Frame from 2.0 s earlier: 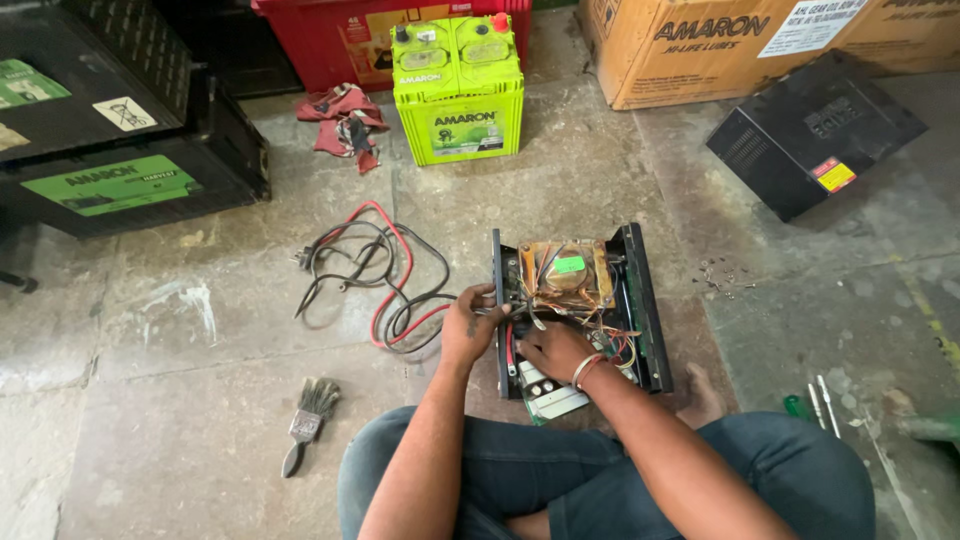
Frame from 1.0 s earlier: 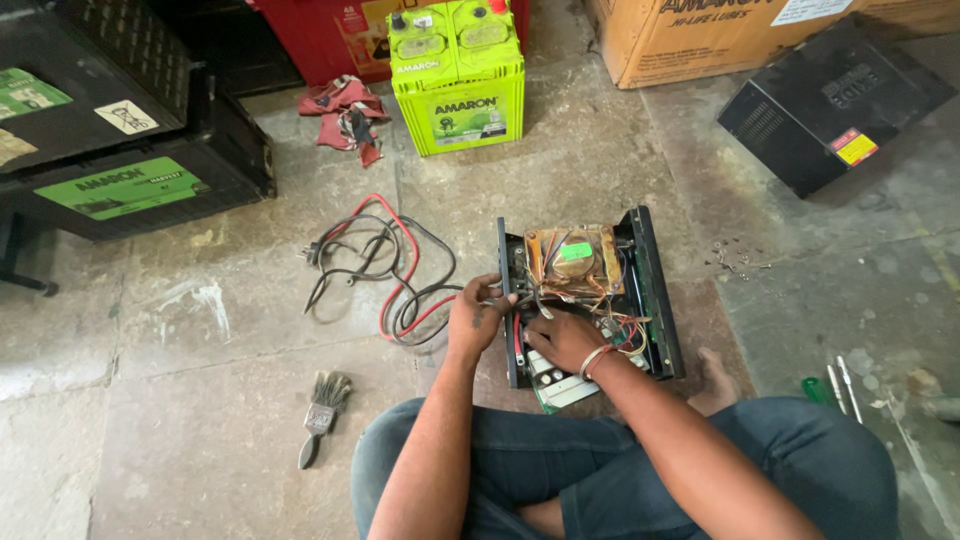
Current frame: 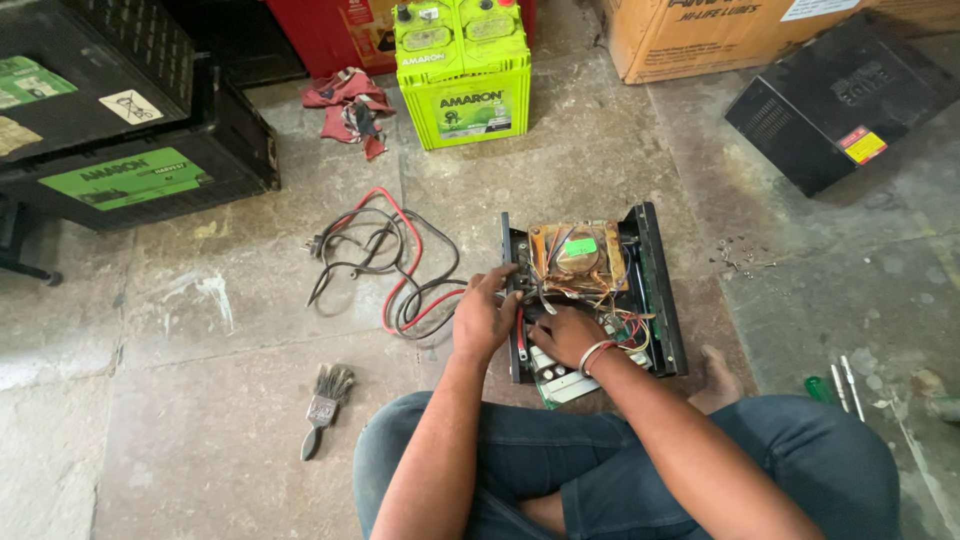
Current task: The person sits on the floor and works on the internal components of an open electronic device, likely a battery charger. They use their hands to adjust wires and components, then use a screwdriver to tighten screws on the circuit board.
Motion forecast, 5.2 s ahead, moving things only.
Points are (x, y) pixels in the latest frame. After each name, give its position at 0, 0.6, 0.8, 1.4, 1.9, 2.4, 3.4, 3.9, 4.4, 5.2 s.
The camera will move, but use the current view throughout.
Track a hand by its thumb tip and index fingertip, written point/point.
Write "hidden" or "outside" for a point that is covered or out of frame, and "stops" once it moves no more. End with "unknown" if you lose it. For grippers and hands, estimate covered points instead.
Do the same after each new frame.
left hand: (519, 296)/(513, 266) (515, 294)/(514, 275) (515, 295)/(514, 276) (516, 296)/(515, 277) (518, 298)/(517, 279) (515, 298)/(514, 280) (470, 307)/(482, 297) (459, 317)/(457, 311) (471, 302)/(454, 312) (469, 305)/(458, 308)
right hand: (531, 332)/(543, 331) (530, 331)/(536, 331) (530, 331)/(538, 329) (529, 334)/(535, 334) (528, 336)/(535, 341) (529, 344)/(539, 331) (575, 416)/(550, 346) (577, 410)/(549, 343) (585, 402)/(541, 346) (583, 404)/(543, 333)

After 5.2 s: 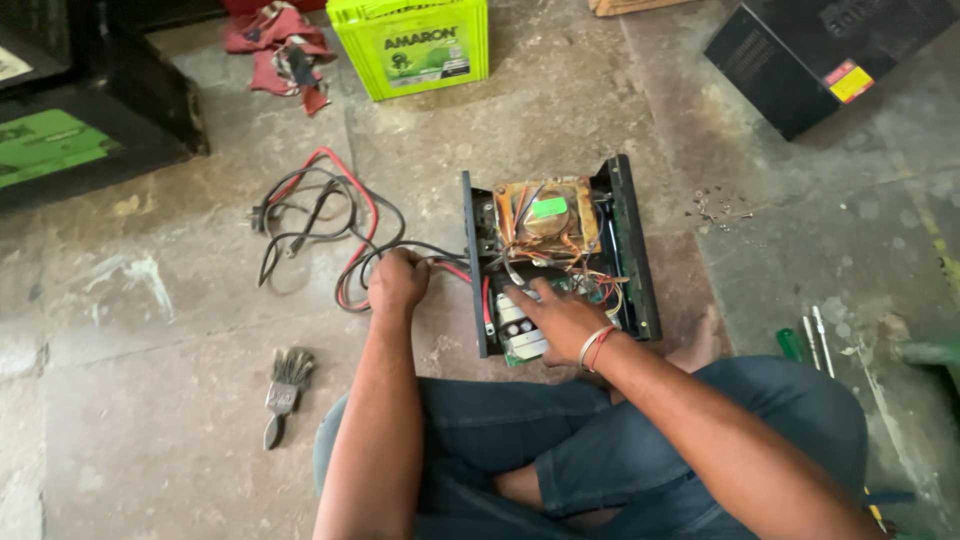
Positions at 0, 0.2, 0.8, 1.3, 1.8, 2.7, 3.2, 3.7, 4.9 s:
left hand: (430, 261)/(419, 265) (437, 268)/(420, 266) (448, 302)/(440, 307) (451, 309)/(458, 291) (450, 305)/(457, 285) (445, 306)/(452, 287) (447, 310)/(455, 290) (444, 313)/(454, 290) (430, 309)/(437, 279)
right hand: (553, 358)/(510, 289) (552, 359)/(511, 287) (548, 326)/(521, 286) (543, 342)/(522, 283) (541, 346)/(508, 283) (523, 356)/(504, 278) stops

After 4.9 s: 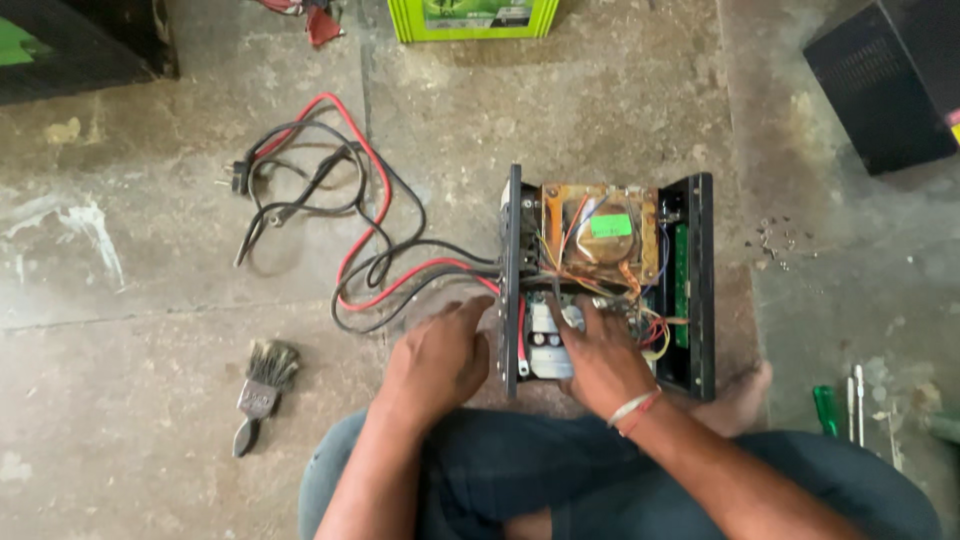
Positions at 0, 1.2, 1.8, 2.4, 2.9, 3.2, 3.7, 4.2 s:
left hand: (475, 338)/(484, 298) (471, 337)/(481, 294) (471, 336)/(479, 290) (474, 342)/(489, 286) (477, 348)/(488, 294) (479, 351)/(488, 297) (483, 360)/(489, 302) (489, 362)/(489, 303)
right hand: (565, 384)/(550, 294) (562, 395)/(548, 297) (580, 387)/(550, 298) (586, 374)/(548, 293) (571, 395)/(547, 296) (571, 392)/(555, 300) (581, 389)/(553, 301) (586, 380)/(552, 294)

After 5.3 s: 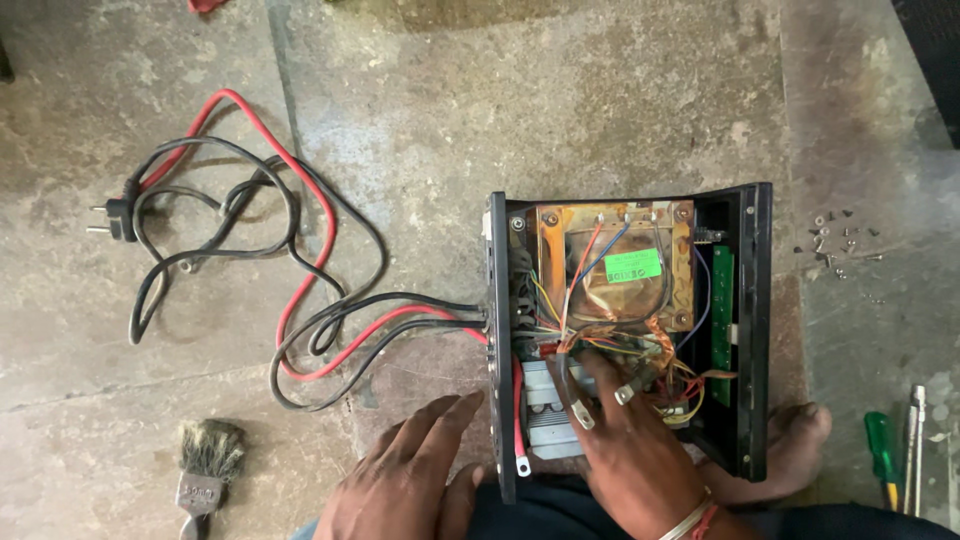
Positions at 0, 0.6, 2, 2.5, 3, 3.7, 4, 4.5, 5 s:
green circuit board with silver heat sinks: (606, 402) (601, 406) (604, 440) (604, 451) stops
left hand: (474, 474)/(468, 391) (471, 477)/(467, 392) (472, 450)/(464, 395) (466, 439)/(468, 383) stops
right hand: (599, 452)/(559, 369) (597, 457)/(551, 369) (590, 472)/(555, 383) (585, 479)/(551, 390) (579, 487)/(553, 389) stops

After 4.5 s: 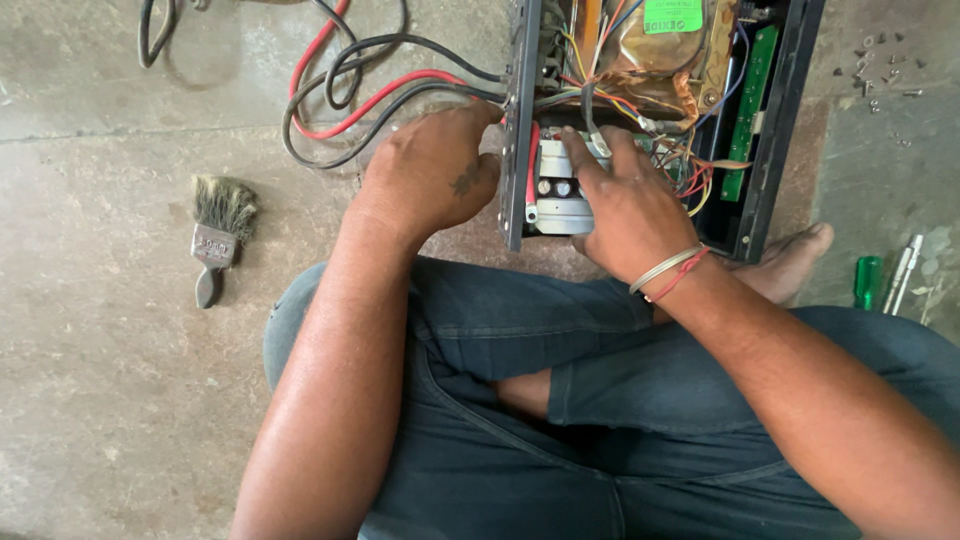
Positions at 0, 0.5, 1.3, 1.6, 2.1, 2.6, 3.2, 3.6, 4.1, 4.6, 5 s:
green circuit board with silver heat sinks: (612, 185) (614, 184) (652, 167) (652, 167) (652, 167) (664, 161) (653, 154) (645, 149) (652, 153) (647, 151) (645, 148)
left hand: (488, 161)/(491, 112) (487, 158)/(490, 108) (501, 115)/(500, 84) (497, 65)/(483, 94) (561, 188)/(490, 55) (579, 217)/(607, 104) (569, 220)/(593, 106) (561, 209)/(586, 104) stops
right hand: (582, 241)/(572, 130) (579, 242)/(576, 130) (568, 335)/(575, 290) (557, 373)/(558, 363) (749, 162)/(744, 156) unknown

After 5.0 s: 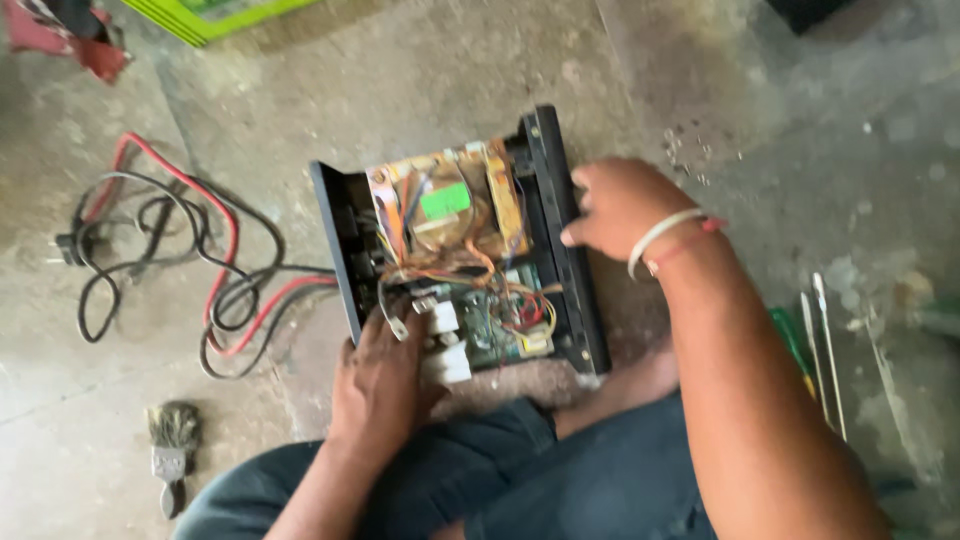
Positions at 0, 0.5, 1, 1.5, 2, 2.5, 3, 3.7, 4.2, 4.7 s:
left hand: (437, 388)/(425, 304) (423, 378)/(424, 291) (422, 379)/(423, 290) (425, 380)/(425, 291) (426, 378)/(427, 291) (436, 381)/(432, 301) (442, 386)/(432, 304) (441, 392)/(435, 302) (372, 378)/(371, 347) (373, 358)/(357, 334)
right hand: (571, 236)/(578, 180) (573, 241)/(582, 191) (574, 240)/(582, 186) (574, 239)/(583, 184) (575, 239)/(584, 188) (578, 237)/(595, 206) (578, 236)/(591, 208) (578, 241)/(593, 208) (604, 238)/(609, 183) (632, 223)/(629, 174)

